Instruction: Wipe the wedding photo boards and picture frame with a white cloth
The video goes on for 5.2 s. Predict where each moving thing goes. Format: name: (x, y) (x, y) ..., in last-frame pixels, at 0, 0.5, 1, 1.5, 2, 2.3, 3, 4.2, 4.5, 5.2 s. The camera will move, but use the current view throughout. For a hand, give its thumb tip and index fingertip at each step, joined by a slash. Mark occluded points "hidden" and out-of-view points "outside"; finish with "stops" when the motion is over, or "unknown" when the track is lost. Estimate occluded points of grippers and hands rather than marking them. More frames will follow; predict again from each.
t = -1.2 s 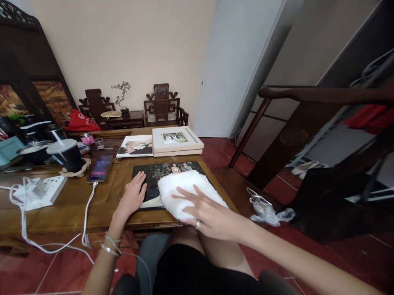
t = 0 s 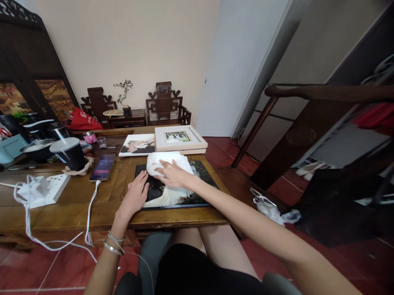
white fluffy cloth: (169, 166) (179, 189) (176, 183) (249, 155) (253, 150) (225, 157) (203, 178) (208, 194) (199, 176) (208, 193)
wedding photo board with white back and gold stand: (176, 184) (175, 184) (178, 184) (205, 139) (175, 176) (168, 183) (172, 181) stops
left hand: (149, 182)/(151, 173) (138, 172)/(136, 165) (106, 165)/(117, 154) (159, 178)/(160, 174) (135, 174)/(139, 176) (137, 177)/(138, 180) (145, 185)/(135, 177) (144, 183)/(144, 174) stops
right hand: (156, 178)/(154, 175) (182, 215)/(181, 215) (170, 208)/(162, 206) (230, 133)/(235, 129) (241, 154)/(253, 152) (234, 179)/(232, 183) (213, 198)/(191, 195) (225, 218)/(203, 220) (207, 193)/(192, 193) (226, 219)/(204, 220)

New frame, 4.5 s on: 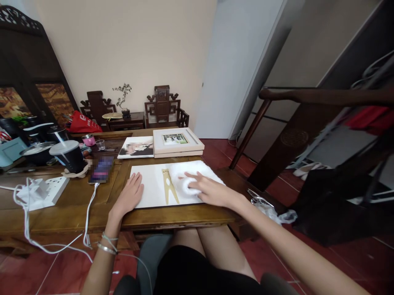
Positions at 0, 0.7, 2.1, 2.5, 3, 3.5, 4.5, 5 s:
white fluffy cloth: (196, 177) (204, 194) (191, 166) (202, 187) (191, 173) (188, 170) (184, 164) (182, 193)
right hand: (203, 194)/(189, 194) (221, 218)/(200, 220) (193, 181)/(182, 180) (213, 209)/(196, 210) (196, 189)/(183, 188) (194, 184)/(183, 184) (184, 176)/(172, 174) (187, 216)/(169, 215)

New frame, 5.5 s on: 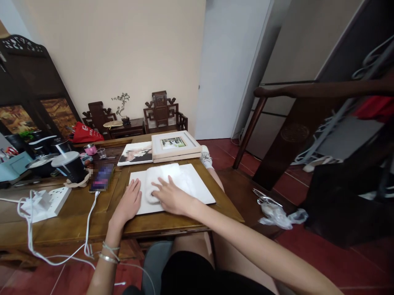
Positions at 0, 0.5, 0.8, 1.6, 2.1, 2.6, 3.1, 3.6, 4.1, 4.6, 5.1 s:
white fluffy cloth: (169, 182) (162, 175) (162, 190) (153, 195) (156, 169) (176, 179) (203, 193) (182, 164) (206, 201) (183, 165) (195, 192)
left hand: (141, 191)/(142, 182) (140, 191)/(141, 180) (140, 192)/(140, 181) (127, 179)/(130, 174) (142, 191)/(144, 183) (142, 189)/(144, 185) (144, 191)/(143, 185) stops
right hand: (164, 201)/(153, 196) (158, 193)/(147, 189) (158, 208)/(147, 204) (155, 214)/(144, 217) (147, 179)/(144, 179) unknown

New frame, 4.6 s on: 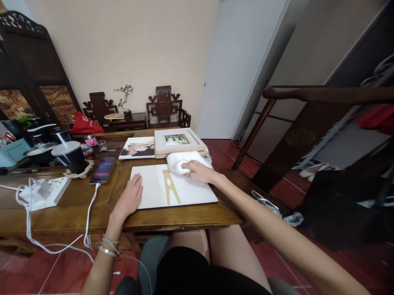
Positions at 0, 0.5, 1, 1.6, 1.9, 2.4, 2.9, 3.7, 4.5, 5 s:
white fluffy cloth: (187, 162) (199, 190) (174, 172) (169, 169) (168, 167) (167, 183) (163, 187) (149, 182) (146, 164) (190, 164)
right hand: (192, 174)/(185, 176) (215, 209)/(201, 210) (175, 188)/(164, 184) (170, 181)/(159, 179) (167, 180)/(156, 177) (168, 203)/(156, 200) (163, 208)/(152, 203) (149, 202)/(139, 201) (133, 171)/(133, 168) (195, 173)/(186, 173)

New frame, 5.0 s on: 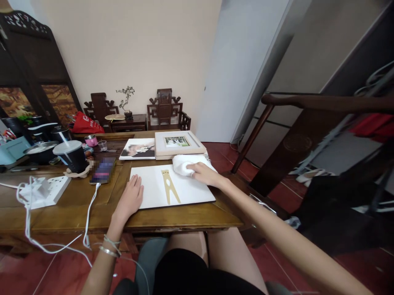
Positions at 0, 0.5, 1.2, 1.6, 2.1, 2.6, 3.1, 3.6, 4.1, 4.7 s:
white fluffy cloth: (191, 166) (198, 182) (200, 194) (188, 166) (207, 201) (186, 166) (204, 202) (183, 166) (187, 197) (171, 185)
right hand: (195, 175)/(187, 175) (213, 197)/(203, 201) (216, 216)/(201, 218) (190, 176)/(184, 178) (221, 224)/(203, 226) (186, 176)/(179, 176) (224, 230)/(204, 231) (177, 176)/(169, 172) (194, 222)/(181, 222) (171, 205)/(159, 199)

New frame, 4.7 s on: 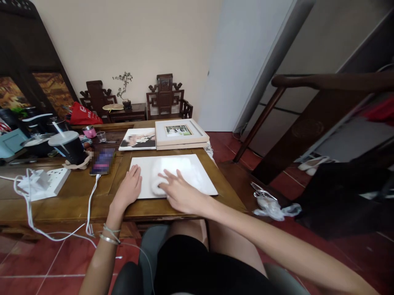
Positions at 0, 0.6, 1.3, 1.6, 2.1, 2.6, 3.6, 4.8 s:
white fluffy cloth: (172, 175) (164, 158) (164, 165) (156, 166) (164, 169) (173, 166) (190, 162) (183, 156)
left hand: (141, 177)/(142, 168) (141, 177)/(141, 168) (141, 177)/(142, 168) (134, 166)/(136, 160) (143, 174)/(144, 168) (142, 176)/(145, 169) stops
right hand: (172, 195)/(159, 189) (158, 171)/(151, 166) (159, 182)/(150, 178) (149, 185)/(141, 179) (164, 182)/(157, 182) unknown

